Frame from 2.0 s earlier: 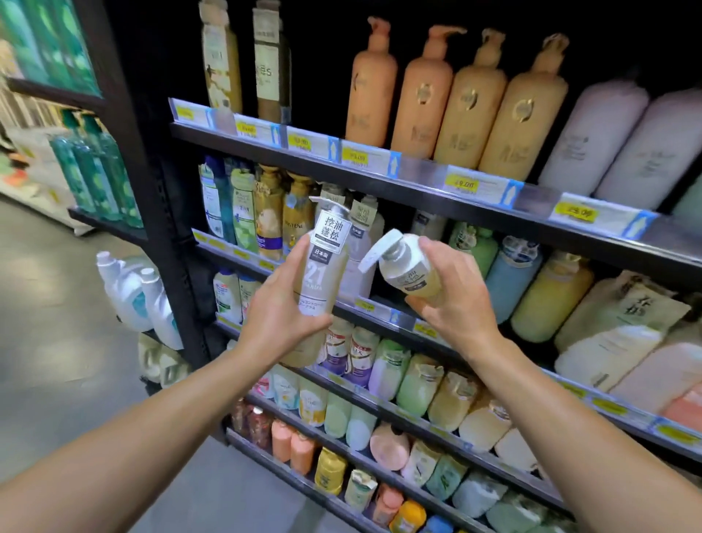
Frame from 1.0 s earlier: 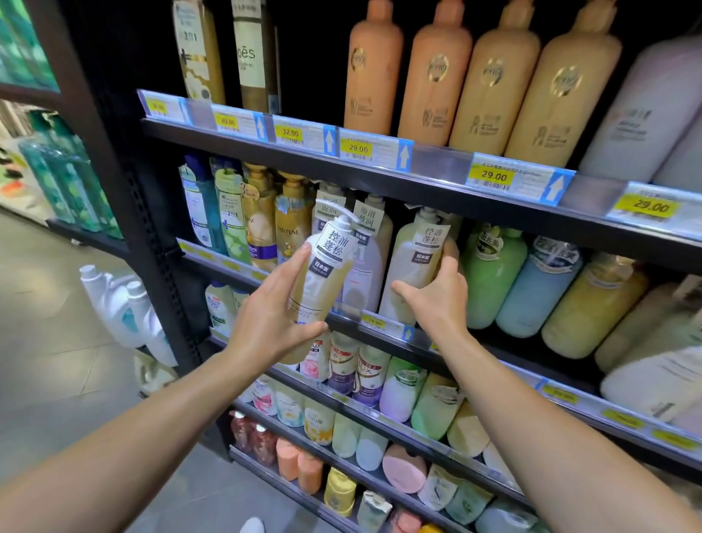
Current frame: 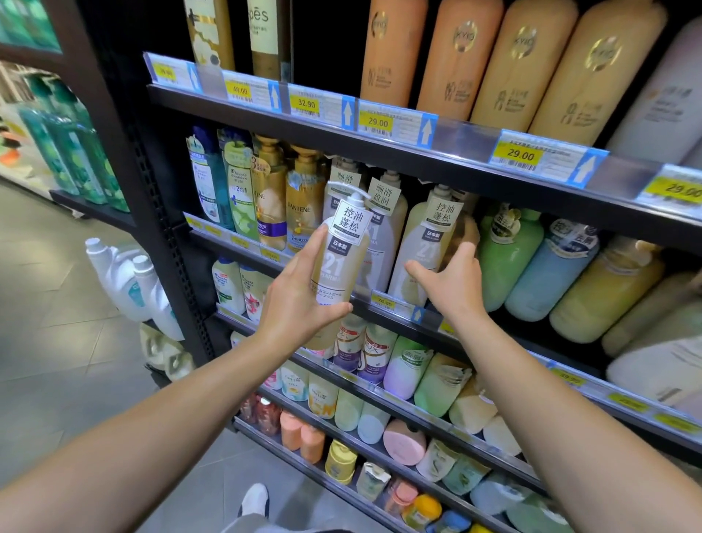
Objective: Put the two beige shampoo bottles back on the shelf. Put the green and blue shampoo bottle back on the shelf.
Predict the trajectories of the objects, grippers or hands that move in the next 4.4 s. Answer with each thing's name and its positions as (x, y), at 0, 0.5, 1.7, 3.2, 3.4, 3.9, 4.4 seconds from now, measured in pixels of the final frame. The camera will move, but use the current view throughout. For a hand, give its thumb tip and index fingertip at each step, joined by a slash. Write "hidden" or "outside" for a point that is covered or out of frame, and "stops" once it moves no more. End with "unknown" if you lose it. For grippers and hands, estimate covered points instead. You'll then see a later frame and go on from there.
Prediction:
beige pump shampoo bottle: (337, 269) (444, 301) (474, 270) (465, 267) (465, 267) (465, 267) hidden
left hand: (353, 305)/(321, 221) (441, 357)/(431, 263) (406, 333)/(413, 295) (399, 367)/(413, 320) (413, 428)/(434, 371) outside unknown
right hand: (407, 260)/(449, 247) (435, 305)/(456, 273) (470, 262)/(495, 249) (453, 391)/(492, 348) (469, 477)/(512, 418) outside unknown

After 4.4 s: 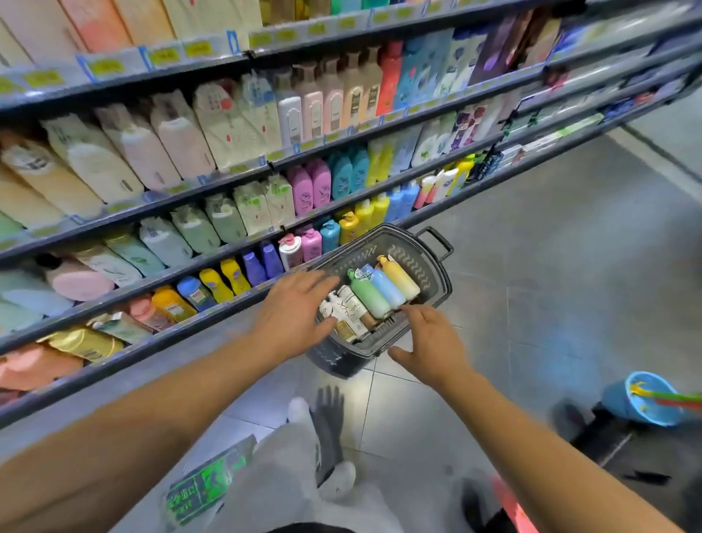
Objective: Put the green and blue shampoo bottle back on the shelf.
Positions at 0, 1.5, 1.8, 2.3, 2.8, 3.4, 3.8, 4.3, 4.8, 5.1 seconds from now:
green pump shampoo bottle: (370, 295) (370, 295) (370, 295) (363, 290) (352, 303) (349, 304) (348, 303) (348, 288) (318, 253) (296, 237)
blue pump shampoo bottle: (385, 286) (385, 286) (385, 286) (379, 286) (376, 286) (377, 297) (370, 298) (375, 285) (375, 242) (364, 211)
left hand: (334, 317)/(334, 273) (378, 289)/(359, 278) (378, 290)/(351, 280) (377, 288)/(346, 282) (364, 303)/(336, 292) (361, 305)/(334, 294) (360, 304)/(333, 292) (362, 293)/(331, 274) (337, 265)/(293, 229) (322, 253)/(258, 199)
right hand: (386, 346)/(401, 305) (396, 285)/(394, 276) (389, 284)/(388, 277) (376, 290)/(377, 269) (370, 296)/(373, 272) (375, 300)/(372, 276) (365, 301)/(370, 279) (371, 291)/(369, 265) (369, 252)/(368, 212) (357, 227)/(357, 168)

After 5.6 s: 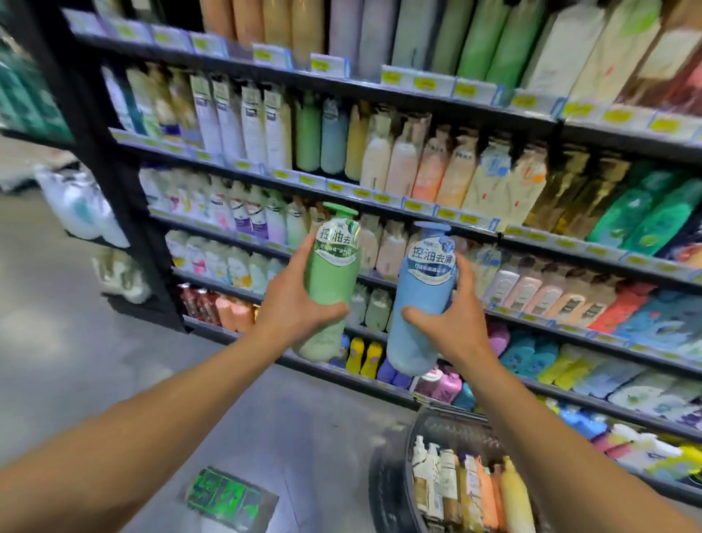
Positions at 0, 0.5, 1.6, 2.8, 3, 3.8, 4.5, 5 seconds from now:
green pump shampoo bottle: (330, 282) (212, 221) (302, 135) stops
blue pump shampoo bottle: (422, 299) (300, 228) (341, 169) (325, 131) (323, 127) (327, 139) stops
left hand: (347, 309)/(317, 229) (229, 243)/(203, 168) (312, 156)/(293, 108) (313, 155)/(289, 114) (310, 155)/(283, 112) (307, 152)/(281, 108) (297, 157)/(293, 125) (303, 168)/(299, 138)
right hand: (401, 310)/(441, 252) (288, 238)/(329, 185) (332, 185)/(356, 145) (319, 152)/(340, 111) (316, 148)/(338, 107) (317, 155)/(339, 140) (317, 157)/(340, 149) (321, 180)/(339, 152)

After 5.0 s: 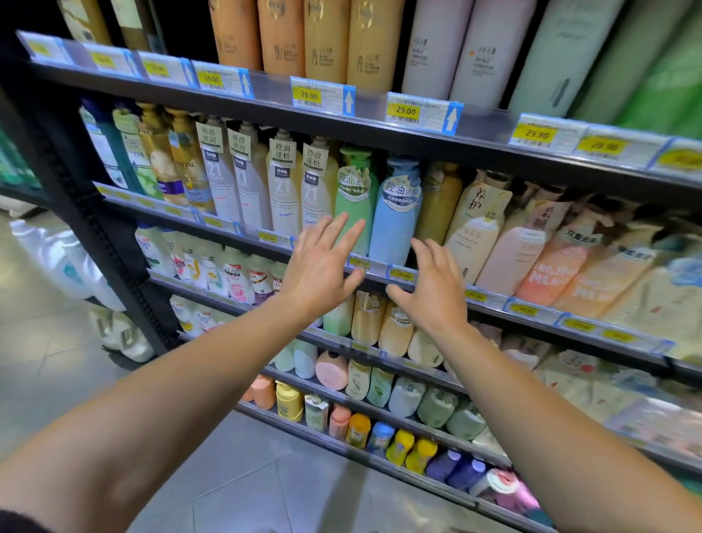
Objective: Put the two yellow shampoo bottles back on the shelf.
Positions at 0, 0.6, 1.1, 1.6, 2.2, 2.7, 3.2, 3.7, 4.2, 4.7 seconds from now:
left hand: (362, 265)/(356, 218) (438, 448)/(445, 383) outside outside outside outside outside outside outside outside
right hand: (390, 281)/(417, 236) (482, 480)/(521, 415) outside outside outside outside outside outside outside outside

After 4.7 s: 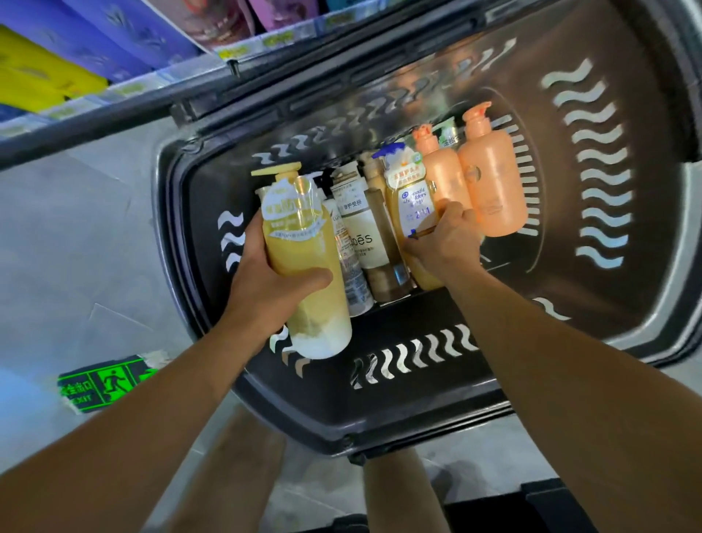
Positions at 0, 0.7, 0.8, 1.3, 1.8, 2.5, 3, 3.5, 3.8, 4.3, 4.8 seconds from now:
yellow shampoo bottle with yellow pump: (305, 262) (327, 279) (326, 288) outside hidden hidden hidden hidden hidden hidden hidden
yellow shampoo bottle with blue pump: (414, 217) (449, 271) (454, 280) outside hidden hidden hidden hidden hidden hidden hidden
left hand: (327, 278)/(288, 211) (355, 312)/(308, 211) (357, 328)/(304, 215) unknown
right hand: (402, 237)/(446, 206) (437, 266)/(449, 251) (439, 273)/(455, 255) outside/(515, 428) unknown

